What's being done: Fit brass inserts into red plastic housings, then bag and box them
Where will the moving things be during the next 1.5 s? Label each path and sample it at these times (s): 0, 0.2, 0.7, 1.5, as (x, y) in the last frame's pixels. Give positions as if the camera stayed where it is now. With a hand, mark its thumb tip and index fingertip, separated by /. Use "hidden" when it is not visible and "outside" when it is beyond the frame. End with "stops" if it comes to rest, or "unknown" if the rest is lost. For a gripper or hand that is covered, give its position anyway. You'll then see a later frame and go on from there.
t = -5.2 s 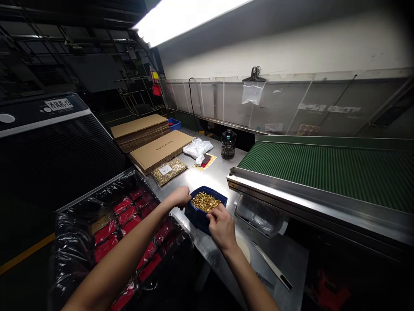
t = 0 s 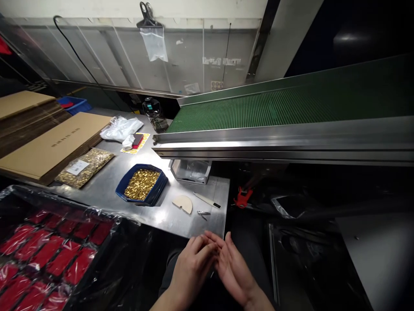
right hand: (228, 231)/(207, 233) (231, 231)/(209, 233) (219, 248)/(213, 241) (224, 253)/(220, 248)

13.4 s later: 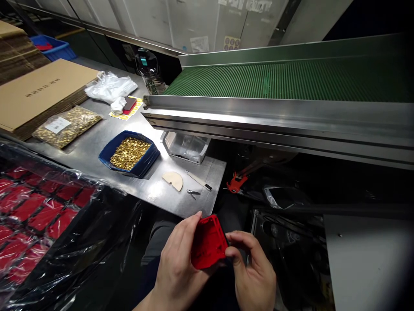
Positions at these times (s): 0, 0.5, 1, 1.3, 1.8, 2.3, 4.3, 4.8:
red plastic housing: (208, 243) (208, 242) (209, 241) (210, 241) (187, 280) (166, 302) outside outside
left hand: (219, 254)/(201, 217) (219, 255)/(201, 216) (215, 248)/(202, 215) (212, 248)/(204, 216) (180, 255)/(205, 252) (147, 268)/(196, 270) outside/(202, 269) outside/(203, 273)
right hand: (228, 249)/(230, 240) (230, 246)/(231, 245) (231, 245)/(223, 238) (219, 246)/(218, 224) (202, 243)/(199, 248) (192, 196)/(191, 195) unknown

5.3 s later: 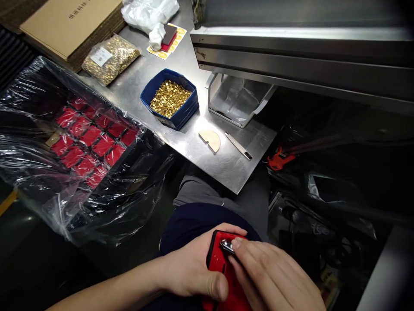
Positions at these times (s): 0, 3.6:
left hand: (225, 299)/(245, 236) outside/(239, 226)

